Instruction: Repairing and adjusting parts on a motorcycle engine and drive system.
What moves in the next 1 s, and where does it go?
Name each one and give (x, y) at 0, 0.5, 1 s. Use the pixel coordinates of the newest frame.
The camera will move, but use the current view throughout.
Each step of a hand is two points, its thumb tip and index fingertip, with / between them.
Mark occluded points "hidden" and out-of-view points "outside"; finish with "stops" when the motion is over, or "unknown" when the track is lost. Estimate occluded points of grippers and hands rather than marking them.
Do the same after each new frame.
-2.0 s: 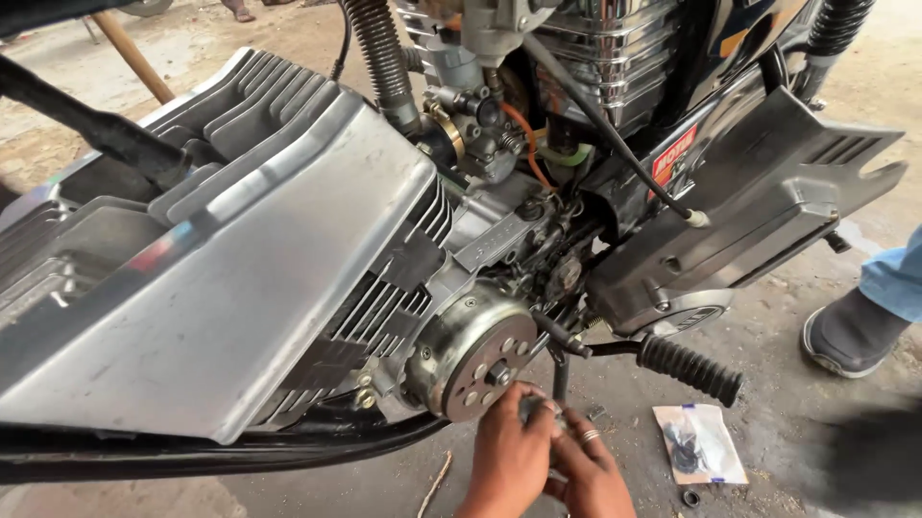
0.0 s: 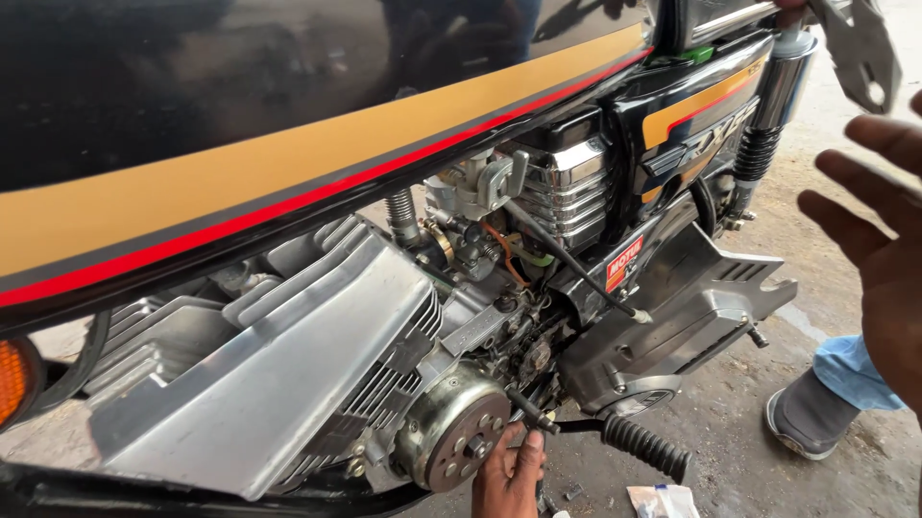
left hand: (533, 431)/(519, 431) (530, 437)/(520, 444) (537, 434)/(556, 460)

